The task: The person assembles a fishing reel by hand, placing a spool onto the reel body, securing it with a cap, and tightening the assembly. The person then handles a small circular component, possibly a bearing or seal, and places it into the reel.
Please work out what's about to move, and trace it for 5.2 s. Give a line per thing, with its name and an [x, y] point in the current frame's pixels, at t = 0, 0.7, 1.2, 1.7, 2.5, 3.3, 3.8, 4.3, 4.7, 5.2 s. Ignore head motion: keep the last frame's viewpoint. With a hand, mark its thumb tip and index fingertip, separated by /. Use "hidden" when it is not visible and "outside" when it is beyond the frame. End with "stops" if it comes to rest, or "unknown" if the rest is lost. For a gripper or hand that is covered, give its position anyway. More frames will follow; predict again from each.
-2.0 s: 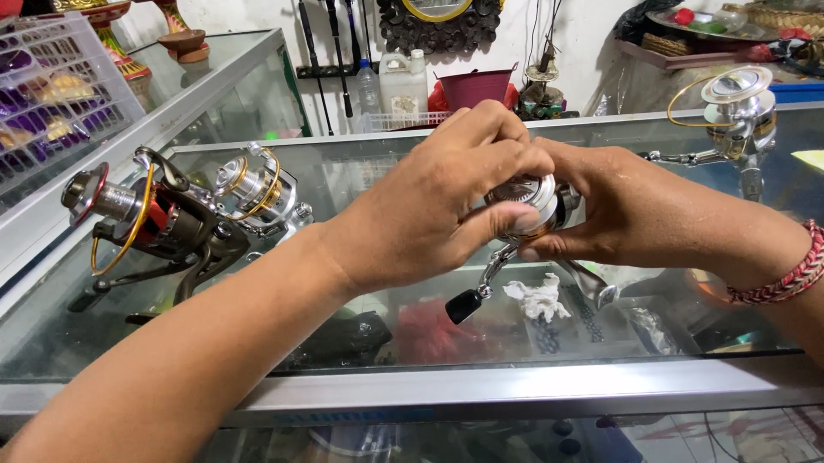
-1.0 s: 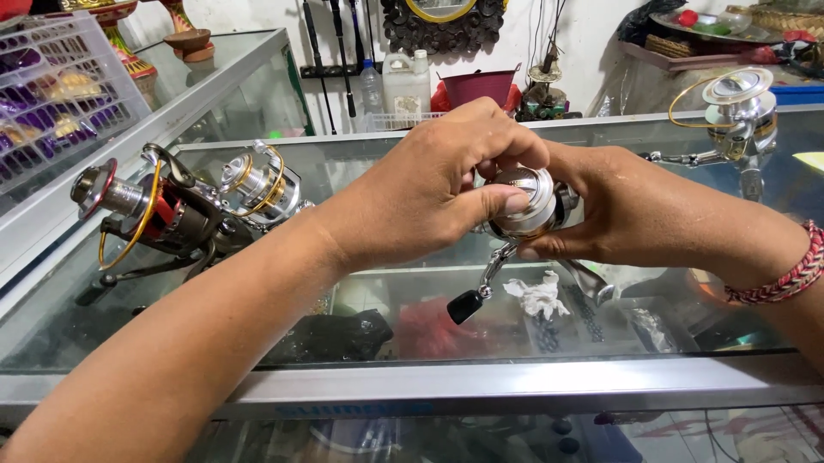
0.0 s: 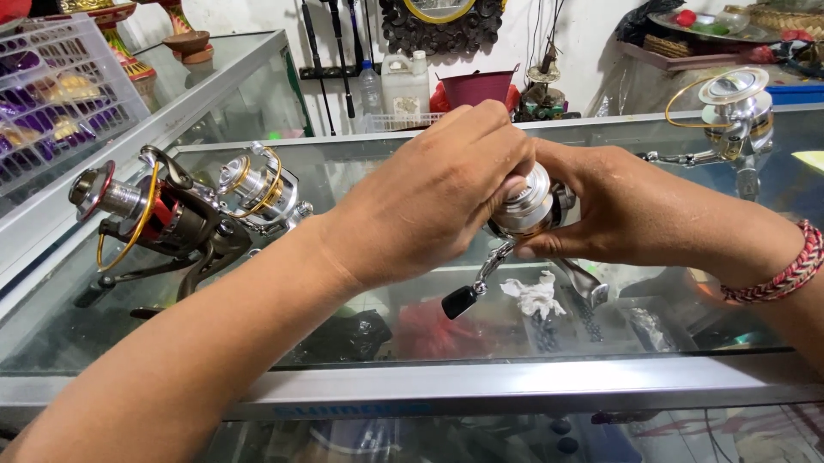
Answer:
silver fishing reel body with gold bail: [536, 226] [535, 227] [541, 200] [539, 208] stops
small round drag knob cap: [518, 185] [520, 154] [477, 246] [441, 322] [461, 339] [467, 338] [470, 335] [472, 332] [468, 329] [463, 327]
silver and gold spool: [525, 199] [520, 194] [532, 174] stops
crumpled white tissue: [532, 295] [532, 295] [532, 295] [532, 295] [498, 301] [500, 316] [502, 327] [503, 309] [494, 309] [483, 310]
left hand: [520, 174]/[514, 184] [526, 138]/[509, 152] [473, 240]/[471, 248] [445, 331]/[451, 308] [474, 356]/[472, 351] [463, 361]/[481, 334] [464, 359]/[482, 314] [462, 358]/[476, 295] [441, 353]/[467, 293] [432, 353]/[468, 301]
right hand: [520, 251]/[502, 197] [523, 254]/[496, 179] [541, 235]/[520, 159] [581, 295]/[535, 256] [528, 333]/[513, 327] [564, 336]/[510, 343] [519, 339]/[509, 334] [497, 315]/[498, 300] [488, 344]/[467, 329] [479, 343]/[456, 347]

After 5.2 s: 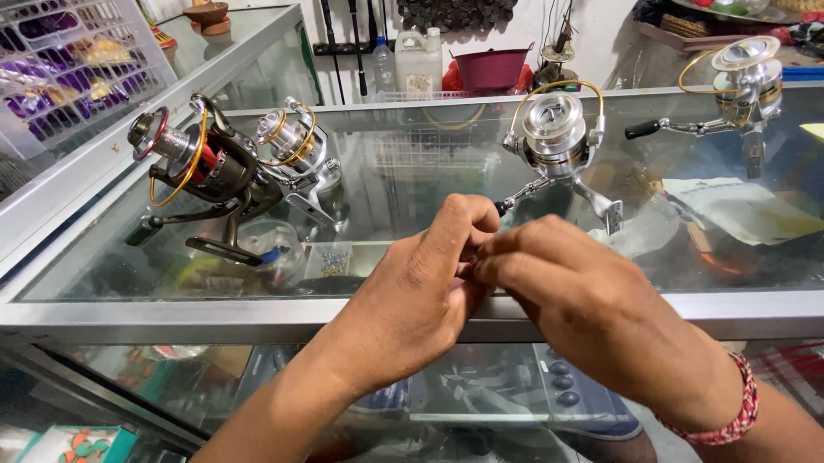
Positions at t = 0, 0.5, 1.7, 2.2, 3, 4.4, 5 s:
left hand: [456, 284]/[491, 234] [478, 279]/[473, 234] [467, 284]/[469, 247] [487, 290]/[479, 243] [478, 269]/[489, 236] [472, 260]/[493, 246] [469, 255]/[485, 243]
right hand: [499, 274]/[478, 276] [511, 254]/[493, 235] [498, 291]/[486, 287] [519, 261]/[507, 262] [538, 264]/[519, 248] [509, 266]/[498, 240] [542, 248]/[523, 245]

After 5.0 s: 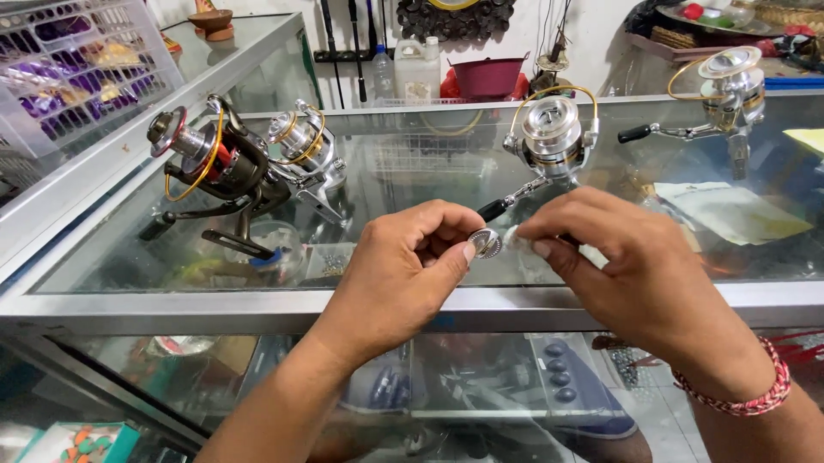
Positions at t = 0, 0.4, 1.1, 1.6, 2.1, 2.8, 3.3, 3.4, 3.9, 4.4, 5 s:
silver fishing reel body with gold bail: [554, 154] [554, 154] [554, 154] [554, 154] [571, 162] [592, 152] [595, 147] [586, 145] stops
small round drag knob cap: [484, 243] [481, 248] [476, 249] [476, 236] [475, 223] stops
silver and gold spool: [551, 126] [551, 126] [551, 126] [551, 126] [551, 126] [551, 98] [479, 166] [479, 170] [474, 175] [481, 160] [494, 162]
crumpled white tissue: [512, 237] [528, 241] [554, 249] [554, 249] [554, 249] [554, 249] [554, 249] [554, 249] [557, 251] [551, 130] [534, 143]
left hand: [470, 248]/[486, 237] [469, 250]/[492, 244] [459, 253]/[479, 240] [417, 251]/[447, 241] [525, 166]/[526, 134] [553, 101]/[570, 76] [483, 177]/[497, 132] [486, 185]/[498, 137] [492, 194]/[480, 153] [498, 194]/[496, 159] [511, 188]/[517, 155]
right hand: [539, 242]/[521, 239] [508, 252]/[493, 233] [574, 216]/[574, 200] [591, 222]/[575, 212] [626, 231]/[594, 236] [626, 221]/[598, 230] [638, 193]/[608, 177] [651, 164]/[630, 151] [550, 275]/[511, 251] [529, 143]/[531, 132] [516, 145]/[511, 136]

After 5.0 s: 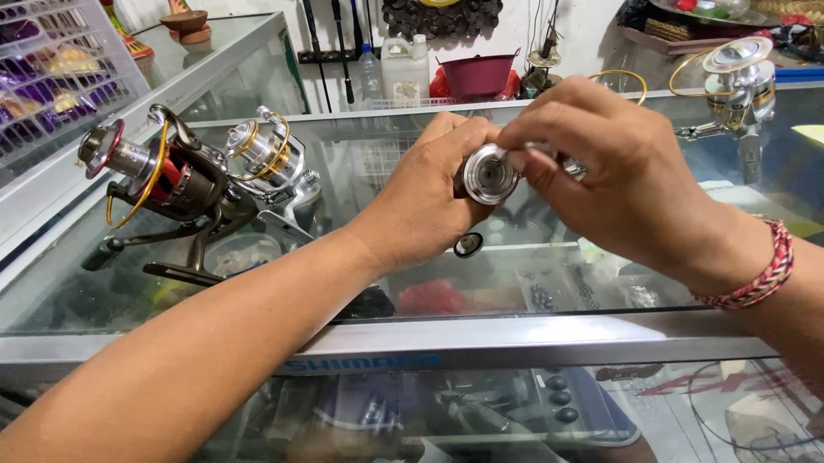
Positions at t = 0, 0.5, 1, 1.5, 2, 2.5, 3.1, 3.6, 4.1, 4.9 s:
silver and gold spool: [488, 175] [491, 184] [485, 169] [501, 187] [490, 179] [491, 184] [488, 181] [493, 180] [492, 178] [499, 168]
crumpled white tissue: [534, 152] [532, 150] [530, 149] [528, 147] [557, 131] [554, 133] [554, 131] [547, 137] [540, 143] [503, 208]
left hand: [508, 200]/[514, 164] [510, 206]/[507, 198] [502, 206]/[518, 156] [517, 212]/[511, 193] [508, 212]/[513, 178] [508, 214]/[519, 177] [507, 214]/[513, 181] [504, 215]/[521, 174] [496, 204]/[522, 158] [488, 197]/[525, 164]
right hand: [513, 153]/[507, 144] [500, 174]/[494, 168] [520, 177]/[513, 169] [529, 151]/[519, 130] [531, 141]/[520, 118] [538, 137]/[514, 123] [530, 144]/[516, 114] [545, 132]/[552, 157] [536, 147]/[512, 119] [505, 221]/[511, 211]

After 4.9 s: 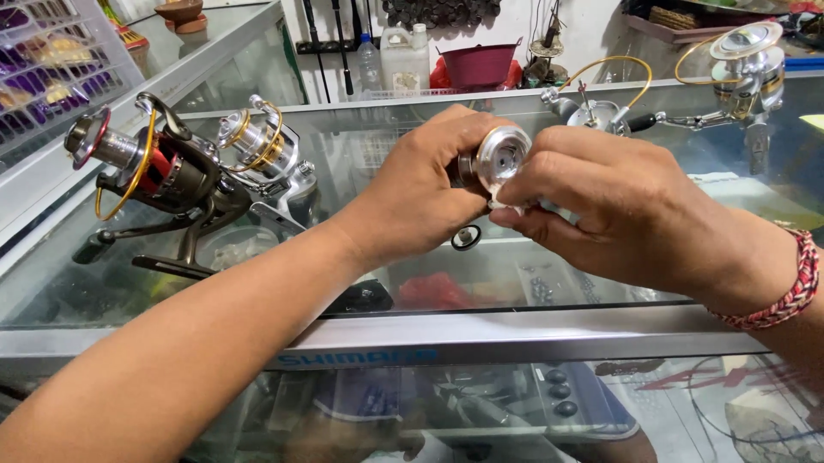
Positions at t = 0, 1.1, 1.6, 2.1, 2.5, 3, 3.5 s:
silver and gold spool: [498, 158] [478, 133] [466, 150] [457, 165] [476, 194] [505, 161] [491, 189]
crumpled white tissue: [502, 199] hidden hidden hidden [535, 251] [535, 251] hidden
left hand: [487, 189]/[525, 154] [505, 169]/[509, 120] [494, 137]/[480, 134] [455, 122]/[480, 132] [475, 144]/[508, 154] [465, 136]/[513, 117] [502, 217]/[495, 189]
right hand: [504, 213]/[511, 203] [505, 239]/[521, 233] [504, 250]/[530, 242] [504, 227]/[516, 203] [501, 214]/[473, 161] [502, 192]/[506, 119] [496, 220]/[498, 144]

